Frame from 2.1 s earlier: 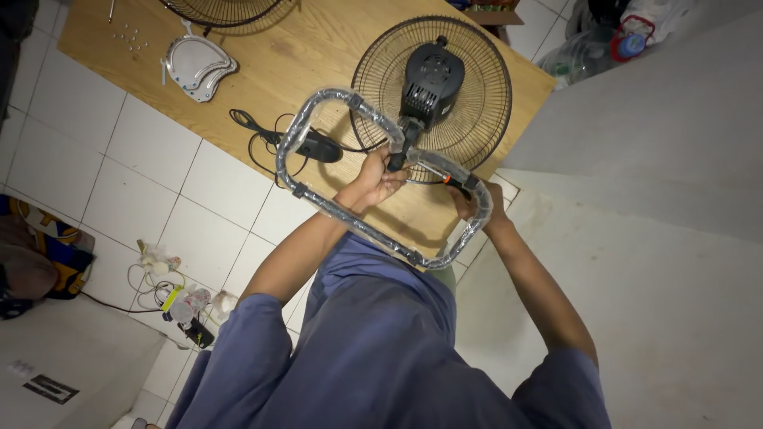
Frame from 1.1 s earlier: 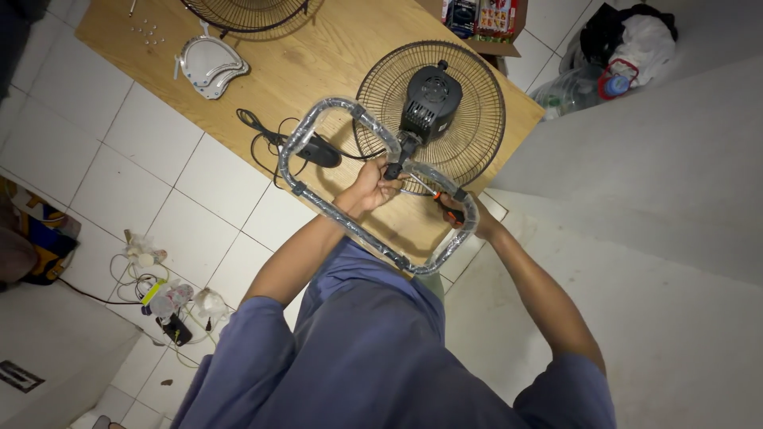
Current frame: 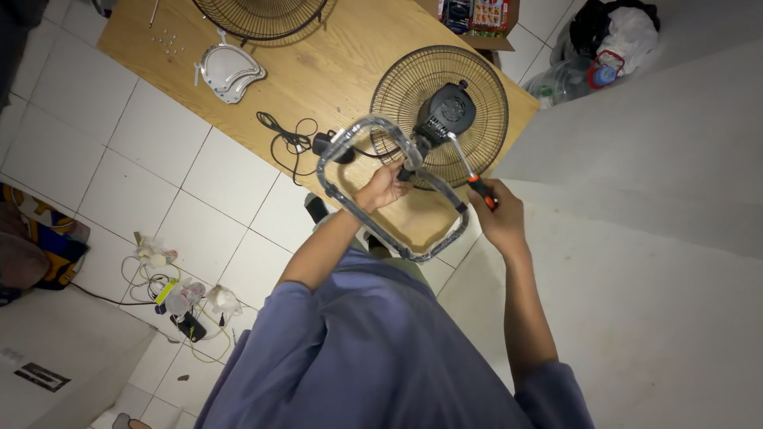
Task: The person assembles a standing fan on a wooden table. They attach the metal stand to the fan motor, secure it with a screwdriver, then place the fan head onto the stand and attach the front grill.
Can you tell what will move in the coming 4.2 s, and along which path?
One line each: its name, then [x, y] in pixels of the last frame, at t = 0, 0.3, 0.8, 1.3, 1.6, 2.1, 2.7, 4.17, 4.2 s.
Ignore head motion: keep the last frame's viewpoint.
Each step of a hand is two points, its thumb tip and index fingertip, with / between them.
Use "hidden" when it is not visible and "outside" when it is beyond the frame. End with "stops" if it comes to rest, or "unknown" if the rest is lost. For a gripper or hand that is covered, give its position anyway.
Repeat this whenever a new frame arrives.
black fan head with rear grill and metal stand: [439, 125] [421, 115] [386, 100] [372, 91] [353, 86] [436, 107] stops
screwdriver with black and orange handle: [473, 179] [401, 130] [308, 99] [298, 97] [284, 87] [111, 25] [23, 0] outside outside
left hand: [401, 160]/[413, 166] [395, 147]/[404, 156] [377, 158]/[387, 140] [370, 155]/[385, 148] [328, 142]/[350, 134] [183, 85]/[197, 80] [76, 61]/[67, 43] outside outside
right hand: [472, 194]/[479, 186] [401, 147]/[411, 144] [316, 115]/[330, 109] [310, 117]/[322, 110] [300, 107]/[312, 105] [143, 51]/[156, 45] [36, 20]/[55, 20] outside outside

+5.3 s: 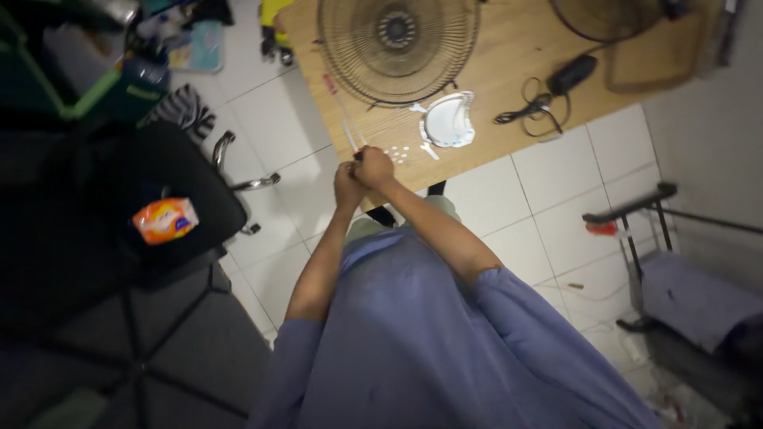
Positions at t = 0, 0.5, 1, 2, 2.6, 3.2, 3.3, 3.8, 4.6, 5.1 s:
black fan head with rear grill and metal stand: [632, 12] [632, 12] [632, 12] [632, 12] [632, 12] [632, 12] [632, 12] outside [711, 19] [752, 15]
screwdriver with black and orange handle: [356, 155] [352, 159] [364, 181] stops
left hand: [368, 173]/[353, 162] [358, 166]/[341, 156] [420, 149]/[399, 131] [553, 101]/[556, 93] [542, 109]/[548, 103] [574, 96]/[577, 90] [590, 91]/[590, 86] [599, 93]/[580, 87] [600, 105]/[589, 102] [611, 103]/[596, 94]
right hand: [354, 165]/[361, 157] [381, 155]/[379, 148] [513, 152]/[513, 141] [653, 175]/[652, 165] outside outside outside [761, 8]/outside [704, 26]/outside outside

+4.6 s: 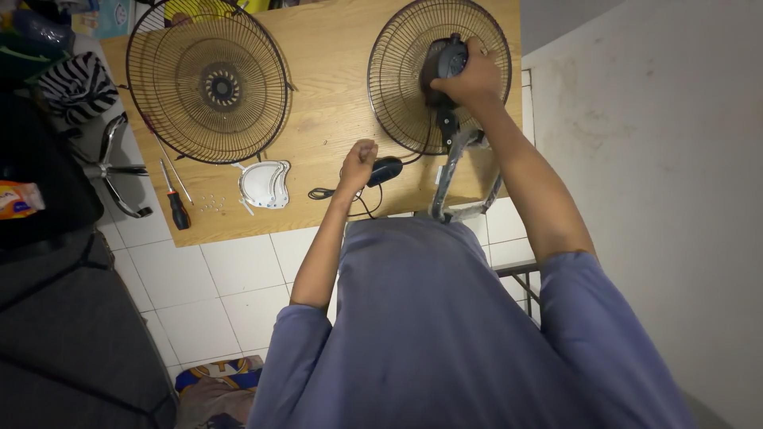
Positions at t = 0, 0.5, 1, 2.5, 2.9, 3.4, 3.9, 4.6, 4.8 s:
black fan head with rear grill and metal stand: [444, 83] [452, 84] [471, 73] [470, 79] [465, 69] [472, 75] [479, 81] [463, 88] [464, 88]
left hand: [375, 148]/[373, 143] [377, 148]/[374, 137] [364, 177]/[370, 153] [415, 118]/[426, 102] [410, 137]/[409, 115] [417, 131]/[405, 111] [422, 130]/[419, 117] [414, 135]/[417, 120] [415, 136]/[417, 119]
right hand: [435, 89]/[471, 41] [453, 85]/[485, 49] [497, 78]/[528, 33] [568, 86]/[526, 63] [545, 80]/[508, 81] [529, 60]/[496, 59] [515, 51]/[486, 49] [519, 112]/[494, 98] [474, 169]/[483, 124]

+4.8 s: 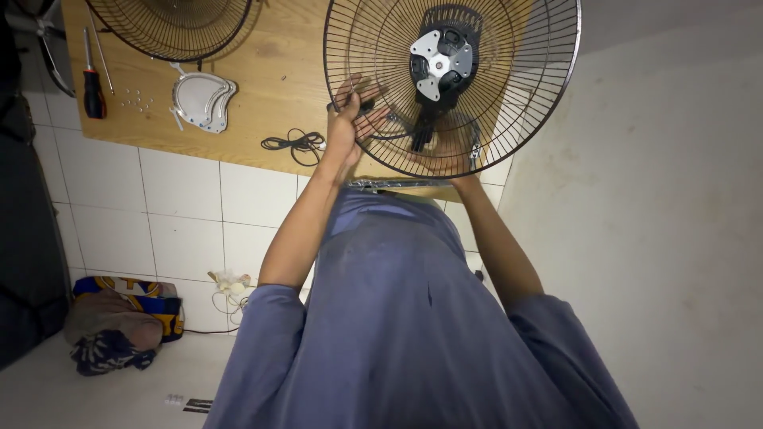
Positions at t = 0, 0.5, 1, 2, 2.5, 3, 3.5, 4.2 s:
black fan head with rear grill and metal stand: [441, 77] [439, 64] [430, 53] [432, 45] [429, 45] [432, 58] [431, 58] [438, 64]
left hand: [354, 91]/[364, 76] [349, 84]/[355, 67] [342, 80]/[349, 62] [342, 76]/[343, 54] [341, 77]/[347, 60] [354, 77]/[363, 66] [358, 74]/[365, 64] [363, 71]/[363, 58]
right hand: [411, 154]/[434, 112] [407, 131]/[418, 123] [414, 128]/[420, 130] [414, 124]/[427, 116] [416, 128]/[427, 118] [414, 128]/[428, 115] [412, 127]/[422, 114] [417, 120]/[427, 110]

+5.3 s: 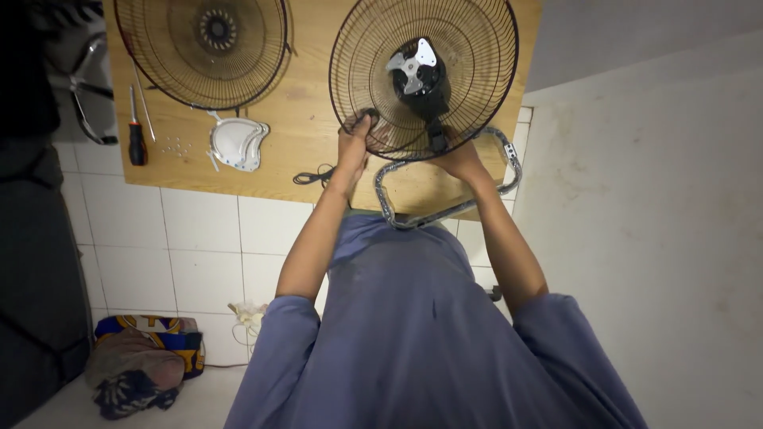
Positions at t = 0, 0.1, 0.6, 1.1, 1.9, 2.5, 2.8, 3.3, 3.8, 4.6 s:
black fan head with rear grill and metal stand: [422, 86] [420, 88] [413, 88] [420, 95] [417, 106] [397, 92] [374, 82] stops
silver curved fan blade: [238, 142] [238, 142] [238, 142] [238, 142] [238, 142] [238, 142] [238, 142] [238, 142] [241, 126] [247, 127]
left hand: [367, 118]/[371, 114] [366, 120]/[368, 115] [357, 132]/[348, 119] [330, 114]/[318, 96] [325, 123]/[319, 114] [315, 126]/[308, 114] [281, 135]/[270, 122] [206, 168]/[201, 165] [175, 143]/[178, 156] [190, 140]/[191, 145]
right hand: [428, 157]/[444, 128] [453, 151]/[470, 128] [378, 100]/[414, 45] [373, 101]/[406, 48] [463, 93]/[474, 55] [365, 76]/[377, 38] [270, 106]/[265, 69] [208, 133]/[199, 121] [209, 129]/[209, 125] [220, 137]/[224, 133]

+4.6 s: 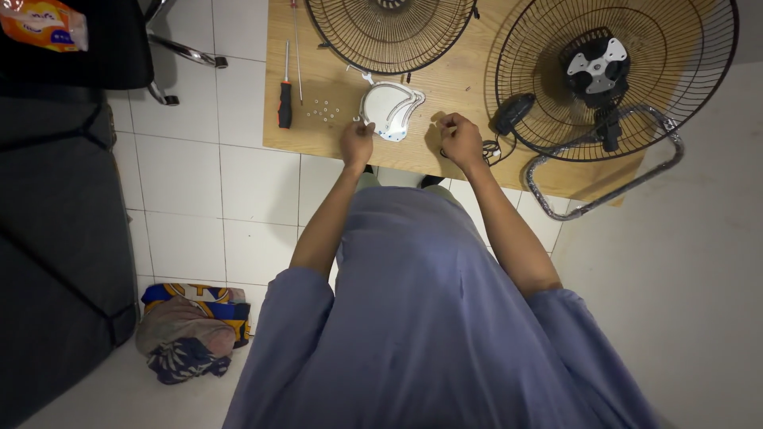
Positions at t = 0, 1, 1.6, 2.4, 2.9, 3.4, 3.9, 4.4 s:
silver curved fan blade: [387, 110] [310, 126] [313, 81] [547, 51] [568, 70] [577, 84] [618, 148] [623, 172]
left hand: [374, 125]/[368, 129] [303, 152]/[306, 160] [300, 116]/[304, 120] [533, 107]/[525, 108] [573, 126]/[566, 128] [578, 122]/[572, 124] [625, 136]/[619, 139] [622, 122]/[650, 109]
right hand: [442, 128]/[443, 123] [352, 106]/[347, 101] [351, 100]/[350, 97] [551, 127]/[569, 121] [585, 139]/[597, 132] [594, 131]/[600, 134] [629, 157]/[628, 154] [643, 168]/[639, 165]

